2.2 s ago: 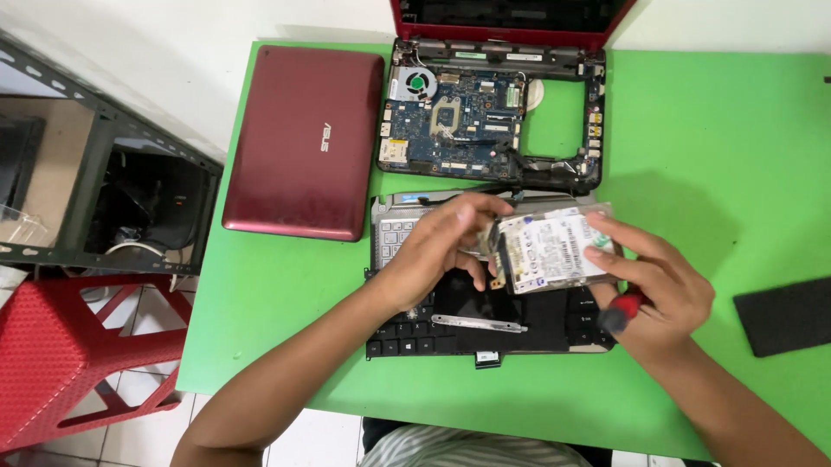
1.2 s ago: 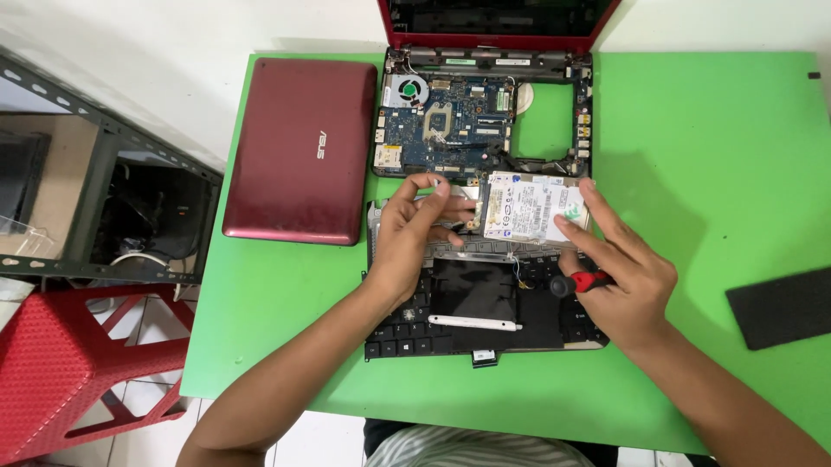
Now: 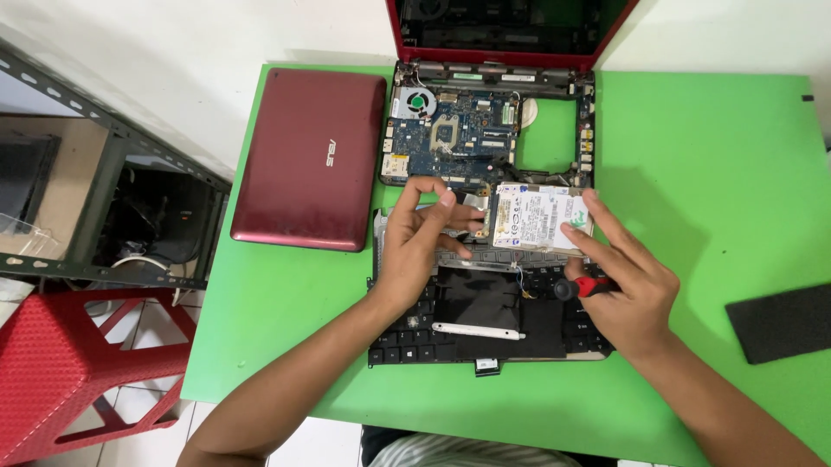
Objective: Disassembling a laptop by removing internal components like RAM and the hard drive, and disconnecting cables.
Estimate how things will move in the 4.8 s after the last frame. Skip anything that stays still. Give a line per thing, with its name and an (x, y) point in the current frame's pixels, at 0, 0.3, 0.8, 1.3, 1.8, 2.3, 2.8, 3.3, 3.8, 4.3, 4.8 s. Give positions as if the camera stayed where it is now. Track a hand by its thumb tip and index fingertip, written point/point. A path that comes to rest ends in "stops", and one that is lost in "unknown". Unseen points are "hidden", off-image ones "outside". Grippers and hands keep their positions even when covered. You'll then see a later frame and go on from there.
hard drive with white label: (540, 218) (537, 217) (531, 220) (530, 225) (523, 230) (566, 193) (553, 200) stops
red and black screwdriver: (586, 287) (580, 288) (565, 278) (557, 281) (558, 280) (612, 245) (594, 244) (581, 239) (584, 259) (543, 328) (570, 317)
black drive caddy with metal rails: (478, 301) (478, 301) (478, 301) (478, 301) (478, 301) (490, 313) (481, 271) (467, 262) (460, 268) (484, 270) (504, 250)
black plastic sheet: (538, 326) (538, 326) (538, 326) (538, 326) (538, 326) (538, 326) (519, 288) (500, 287) (469, 296) stops
left hand: (449, 199)/(449, 201) (444, 199)/(446, 198) (449, 199)/(450, 200) (450, 200)/(454, 202) (457, 204)/(464, 196) (501, 348)/(505, 253) (491, 258)/(502, 212) (467, 229)/(477, 222) (462, 230)/(470, 223) (481, 229)/(490, 216) (485, 235)/(502, 209)
right hand: (585, 245)/(568, 229) (557, 253)/(561, 227) (547, 251)/(556, 221) (547, 258)/(559, 211) (543, 264)/(555, 216) (577, 237)/(611, 203) (569, 242)/(595, 214) (569, 245)/(588, 211) (560, 264)/(573, 224) (507, 307)/(517, 290) (545, 272)/(549, 262)

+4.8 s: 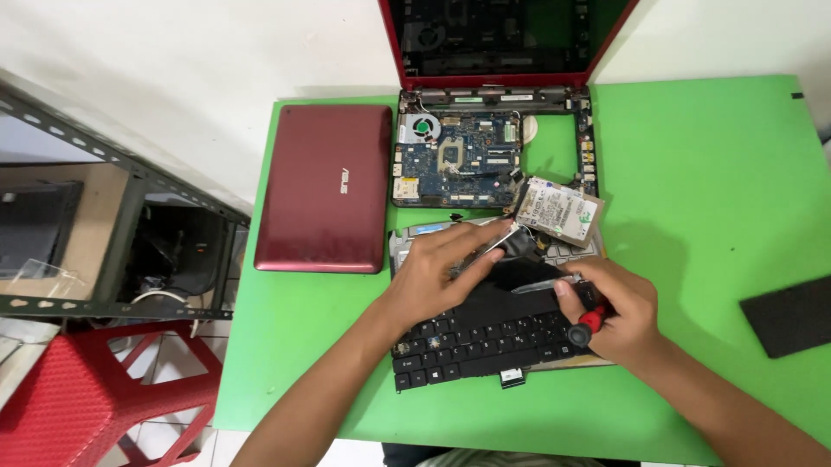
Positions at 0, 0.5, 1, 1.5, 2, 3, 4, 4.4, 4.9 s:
red and black screwdriver: (590, 323) (600, 340) (622, 319) (626, 303) (626, 309) (603, 267) (603, 262) (576, 268) (607, 250)
black drive caddy with metal rails: (522, 263) (528, 274) (535, 283) (549, 286) (548, 281) (558, 284) (561, 285) (547, 292) (561, 271)
left hand: (502, 250)/(516, 224) (507, 257)/(510, 246) (499, 255)/(503, 215) (505, 259)/(503, 238) (503, 258)/(509, 235) (447, 198)/(440, 197) (466, 275)/(435, 202) (456, 262)/(436, 198) (441, 311)/(426, 236)
right hand: (560, 281)/(564, 272) (564, 295)/(573, 285) (593, 279)/(591, 264) (595, 269)/(594, 248) (593, 271)/(591, 252) (581, 259)/(581, 240) (583, 261)/(580, 242) (571, 269)/(567, 251) (590, 250)/(589, 232)

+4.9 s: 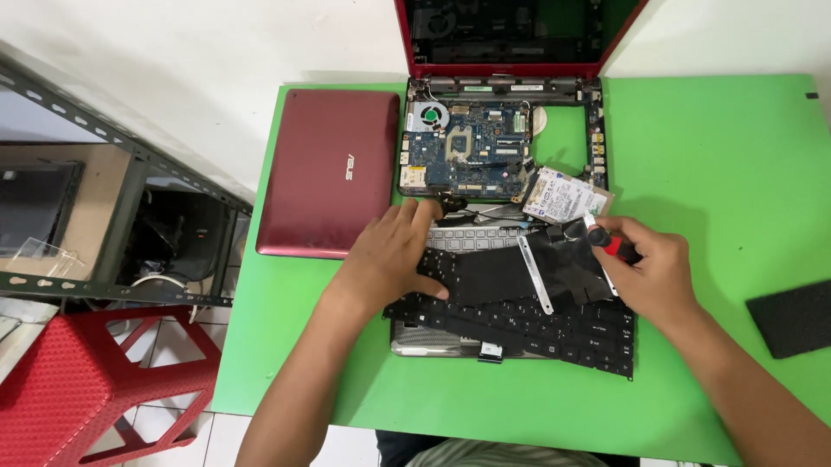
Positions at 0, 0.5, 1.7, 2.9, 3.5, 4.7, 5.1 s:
red and black screwdriver: (614, 245) (635, 240) (665, 235) (565, 261) (538, 278) (658, 138) outside
black drive caddy with metal rails: (567, 265) (578, 253) (593, 218) (506, 270) (510, 248) (518, 251) (518, 251)
black plastic sheet: (499, 276) (499, 276) (493, 243) (458, 223) (469, 268) stops
left hand: (445, 302)/(432, 225) (444, 296)/(427, 225) (466, 236)/(461, 214) (437, 209)/(450, 191) (449, 175)/(449, 149) (436, 117)/(451, 107) (472, 121)/(467, 104)
right hand: (597, 244)/(596, 226) (612, 227)/(612, 221) (644, 201)/(643, 197) (551, 249)/(555, 226) (536, 274)/(535, 255) (621, 141)/(618, 142) outside

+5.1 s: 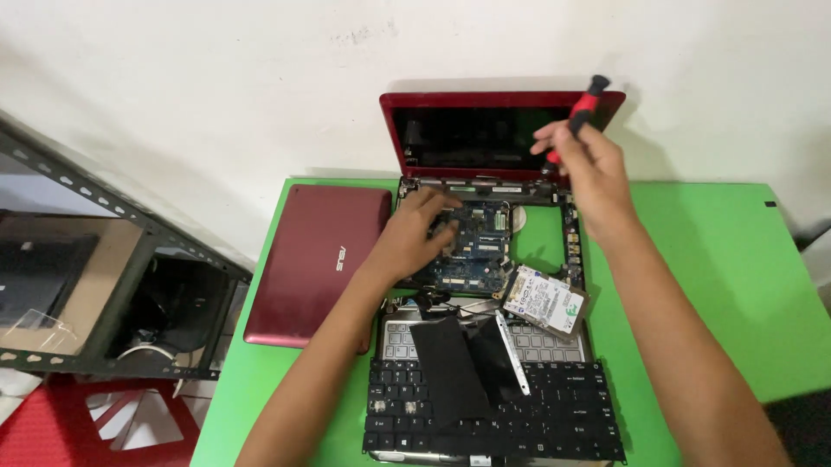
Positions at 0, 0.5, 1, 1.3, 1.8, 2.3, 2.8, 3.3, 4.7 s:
hard drive with white label: (544, 301) (544, 301) (544, 301) (544, 301) (553, 316) (548, 344) stops
red and black screwdriver: (576, 119) (551, 168) (545, 169) (540, 169) (540, 171) (536, 172) (523, 176) (532, 163) (534, 168)
left hand: (456, 227)/(452, 212) (486, 259)/(476, 248) (507, 315)/(509, 314) (510, 278)/(512, 245) (510, 300)/(513, 296) (512, 304)/(505, 311) (489, 263)/(487, 246) (499, 272)/(496, 261) (500, 266)/(494, 264)
right hand: (562, 134)/(541, 137) (539, 170)/(531, 172) (531, 174)/(524, 175) (524, 176)/(519, 175) (524, 179)/(517, 178) (522, 179)/(516, 176) (510, 187)/(506, 174) (526, 176)/(522, 160) (519, 181)/(522, 154)

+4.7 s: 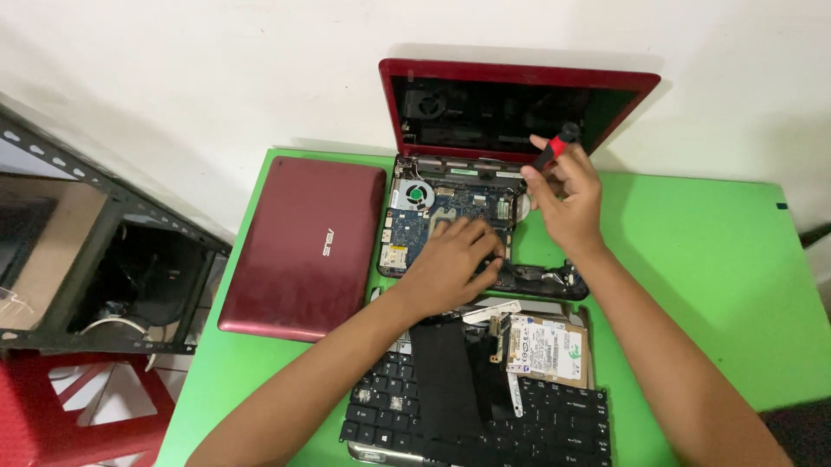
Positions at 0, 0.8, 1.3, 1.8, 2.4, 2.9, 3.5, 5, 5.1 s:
red and black screwdriver: (547, 156) (532, 152) (536, 155) (545, 153) (563, 157) (548, 168) (541, 168) (526, 161) (526, 163)
left hand: (501, 262)/(494, 258) (503, 262)/(495, 259) (502, 262)/(495, 258) (503, 261)/(496, 258) (502, 262)/(495, 259) (505, 261)/(495, 258) (504, 202)/(509, 194) (515, 172)/(525, 138) (513, 169)/(523, 138)
right hand: (528, 168)/(534, 138) (523, 174)/(540, 159) (523, 173)/(531, 162) (535, 166)/(539, 148) (565, 155)/(554, 148) (540, 175)/(535, 165) (533, 179)/(529, 170) (516, 186)/(539, 164) (516, 187)/(535, 169)

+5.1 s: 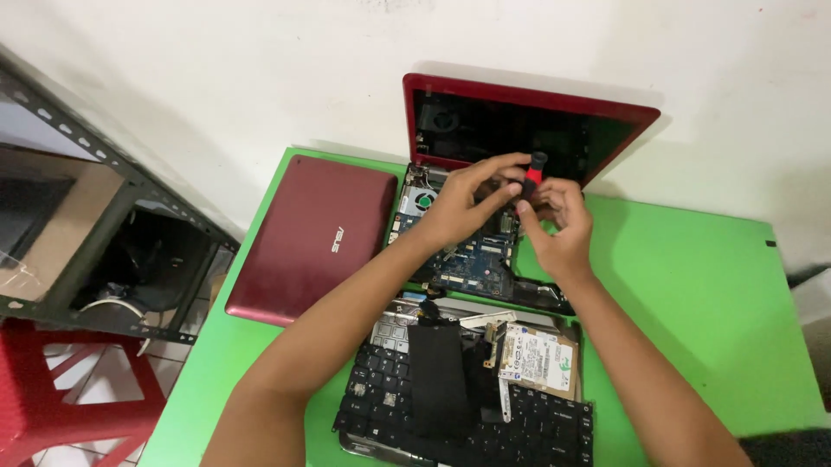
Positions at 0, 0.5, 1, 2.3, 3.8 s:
left hand: (519, 185)/(530, 157) (523, 196)/(536, 174) (520, 195)/(538, 173) (528, 223)/(531, 200) (523, 218)/(523, 208)
right hand: (520, 203)/(538, 188) (525, 203)/(530, 191) (528, 204)/(549, 187) (532, 201)/(550, 196) (540, 203)/(533, 191)

